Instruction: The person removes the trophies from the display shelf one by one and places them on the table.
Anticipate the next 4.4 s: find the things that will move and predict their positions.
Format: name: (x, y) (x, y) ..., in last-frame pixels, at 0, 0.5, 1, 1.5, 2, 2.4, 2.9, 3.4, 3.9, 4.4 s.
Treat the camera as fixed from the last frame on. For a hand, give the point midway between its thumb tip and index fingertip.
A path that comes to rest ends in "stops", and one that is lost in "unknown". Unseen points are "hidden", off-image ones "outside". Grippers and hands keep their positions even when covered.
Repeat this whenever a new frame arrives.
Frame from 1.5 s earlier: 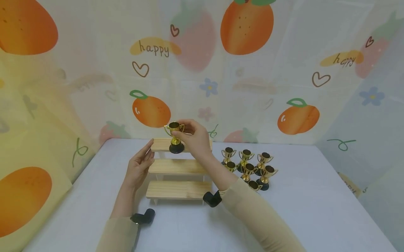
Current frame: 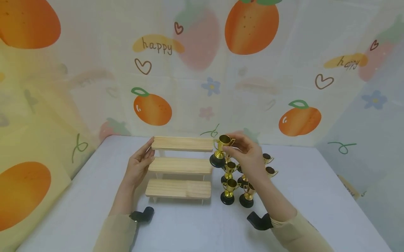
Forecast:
small gold trophy with black base: (221, 151) (239, 156) (255, 164) (267, 171) (274, 175) (278, 177) (275, 185) (273, 188) (270, 193) (269, 196)
right hand: (221, 142) (240, 146) (256, 155) (269, 163) (276, 167) (280, 169) (276, 176) (273, 180) (270, 185) (269, 187)

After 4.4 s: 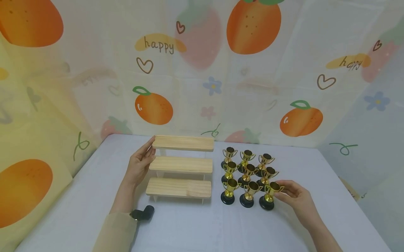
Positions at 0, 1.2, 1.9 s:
right hand: (269, 187) (270, 188) (272, 177)

